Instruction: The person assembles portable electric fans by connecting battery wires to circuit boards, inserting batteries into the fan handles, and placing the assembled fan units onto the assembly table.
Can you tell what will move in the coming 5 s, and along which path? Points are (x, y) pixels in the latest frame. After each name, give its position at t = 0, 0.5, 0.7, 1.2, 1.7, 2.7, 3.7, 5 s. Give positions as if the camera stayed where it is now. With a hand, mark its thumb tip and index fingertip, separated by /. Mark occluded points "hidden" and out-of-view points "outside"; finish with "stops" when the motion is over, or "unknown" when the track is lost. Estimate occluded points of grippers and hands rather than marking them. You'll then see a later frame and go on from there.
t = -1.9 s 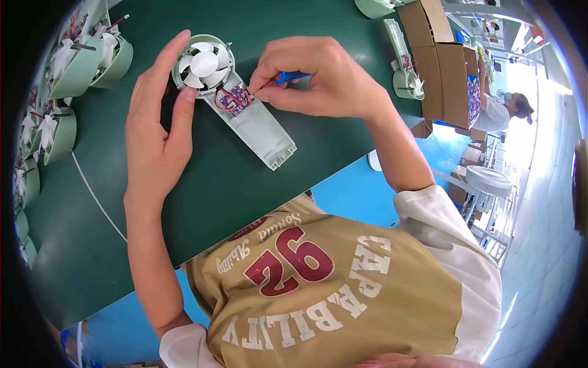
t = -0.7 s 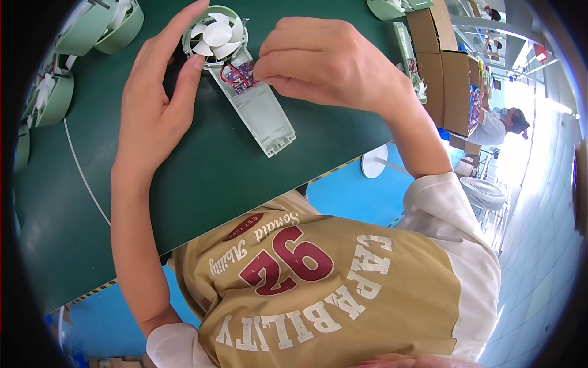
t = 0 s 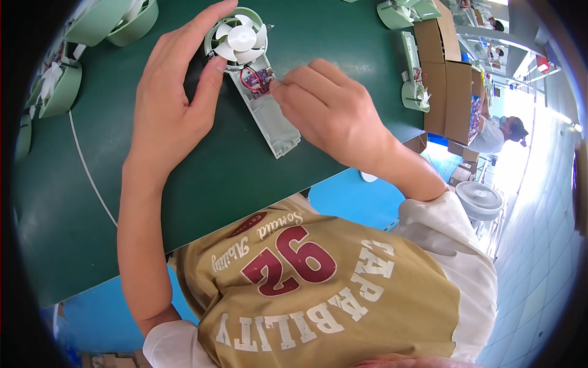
mint green fan housing: (254, 78) (241, 82) (242, 82) (251, 81) (258, 78) (259, 74) (268, 79) hidden
blue cylindrical battery: hidden (299, 121) (296, 124) (295, 125) (288, 115) (280, 125) (292, 132) hidden
left hand: (213, 62)/(235, 10) (220, 108)/(203, 99) (251, 109)/(241, 114) (263, 115)/(261, 116) (263, 115)/(262, 112) (277, 115)/(265, 109) (287, 122)/(263, 122) unknown
right hand: (283, 99)/(283, 95) (303, 135)/(308, 94) (294, 145)/(299, 114) (293, 148)/(305, 116) (286, 145)/(298, 112) (276, 95)/(271, 80) (280, 99)/(277, 77) (288, 111)/(298, 111)

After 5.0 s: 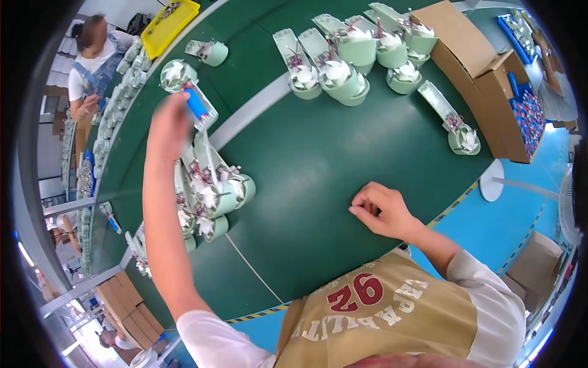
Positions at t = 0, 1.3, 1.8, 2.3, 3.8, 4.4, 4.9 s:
mint green fan housing: (187, 93) (139, 131) (139, 131) (139, 131) (139, 131) (139, 131) hidden
blue cylindrical battery: (195, 104) (146, 134) (146, 134) (146, 134) (146, 134) (146, 134) hidden
mint green fan housing: (208, 52) (237, 95) (329, 215) (319, 212) stops
left hand: (184, 93)/(187, 103) (252, 91)/(232, 99) (304, 240)/(316, 205) (298, 318)/(293, 316) (360, 264)/(344, 238) (342, 261)/(334, 248) (339, 252)/(338, 251)
right hand: (353, 210)/(359, 209) (347, 203)/(353, 202) (372, 209)/(376, 201) (480, 111)/(480, 95) (367, 245)/(360, 245) (357, 253)/(350, 251) (358, 248)/(353, 244)

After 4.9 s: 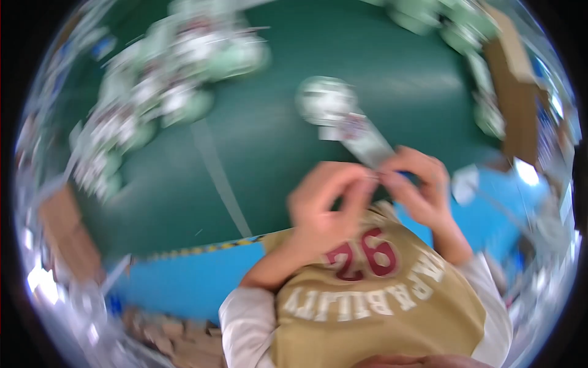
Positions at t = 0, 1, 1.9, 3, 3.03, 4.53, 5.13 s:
mint green fan housing: (345, 123) (356, 129) (359, 134) (362, 134) (362, 135) (356, 139) (356, 132)
blue cylindrical battery: (404, 177) (406, 137) (386, 147) (379, 167) (377, 167) (372, 154) (373, 169)
left hand: (364, 178)/(365, 175) (349, 94)/(341, 65) (361, 100)/(366, 88) (351, 99)/(366, 84) (351, 99)/(366, 84) (354, 100)/(366, 86) (341, 138)/(332, 131)
right hand: (387, 179)/(382, 173) (389, 137)/(388, 135) (380, 135)/(382, 136) (380, 179)/(382, 160) (379, 178)/(381, 159) (374, 168)/(381, 153) (363, 146)/(364, 131)

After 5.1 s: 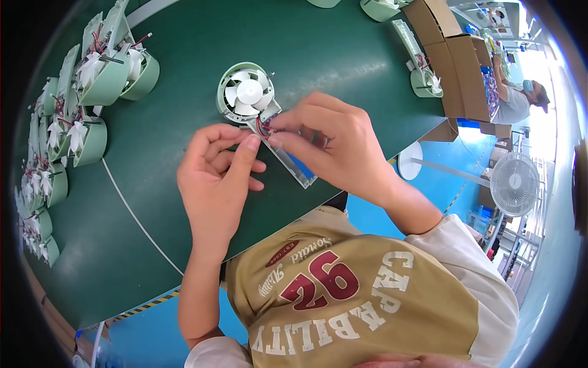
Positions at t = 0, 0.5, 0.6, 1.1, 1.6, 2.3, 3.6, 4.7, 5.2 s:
mint green fan housing: (266, 123) (261, 124) (260, 124) (272, 134) (254, 148) (153, 85) hidden hidden hidden
blue cylindrical battery: (300, 164) (303, 170) (303, 172) (306, 177) (291, 175) (235, 85) hidden hidden hidden
mint green fan housing: hidden hidden hidden hidden hidden hidden outside (245, 99) (245, 108)
blue cylindrical battery: hidden hidden hidden hidden hidden hidden (491, 60) (507, 61) (337, 182)
left hand: (251, 138)/(241, 132) (257, 131)/(249, 135) (259, 130)/(250, 136) (270, 137)/(266, 138) (263, 141)/(270, 155) (157, 13)/(173, 48) outside (230, 67)/(200, 52) (251, 161)/(214, 129)
right hand: (280, 140)/(278, 121) (283, 136)/(277, 133) (281, 137)/(278, 134) (284, 157)/(282, 142) (302, 190)/(299, 145) (321, 191)/(318, 170) (489, 61)/(491, 63) (521, 62)/(512, 48) (335, 162)/(323, 189)

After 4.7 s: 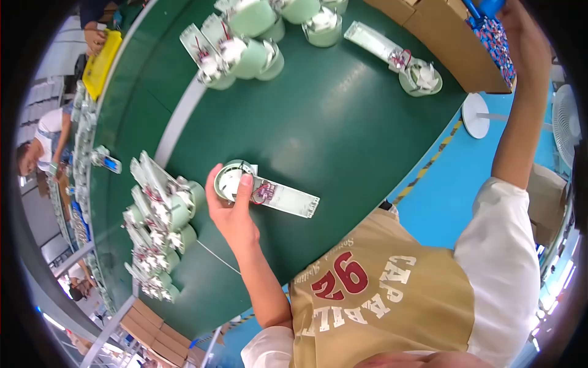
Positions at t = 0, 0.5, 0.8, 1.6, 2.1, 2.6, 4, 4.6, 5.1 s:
mint green fan housing: (262, 191) (256, 215) (256, 215) (256, 215) (256, 215) (271, 202) (273, 205) (276, 198) (277, 192)
blue cylindrical battery: (490, 6) (328, 241) (328, 234) (328, 218) (316, 216) (295, 181) hidden hidden (315, 191)
left hand: (242, 174)/(220, 163) (277, 235)/(247, 229) (325, 243)/(310, 237) (307, 229)/(297, 227) (294, 228)/(283, 228) (257, 181)/(248, 172) (263, 187)/(255, 179) (265, 183)/(259, 171) (258, 181)/(256, 166)

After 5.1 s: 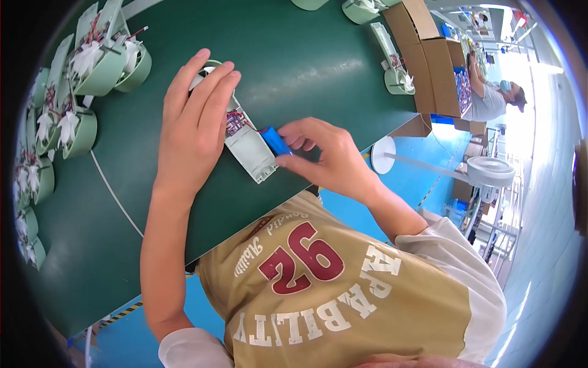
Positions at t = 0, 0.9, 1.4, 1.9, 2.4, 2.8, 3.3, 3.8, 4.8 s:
mint green fan housing: hidden outside outside (188, 0) (152, 19) (124, 35) (116, 44) (135, 58) (135, 58)
stack of mint green fan housings: (108, 57) (108, 57) (108, 57) (108, 57) (108, 57) (108, 57) (108, 57) (56, 118) (51, 179)
right hand: (284, 164)/(282, 132) outside outside outside (190, 9)/outside (187, 25)/outside (195, 43)/outside (86, 159)/(68, 70) (89, 211)/(39, 172)

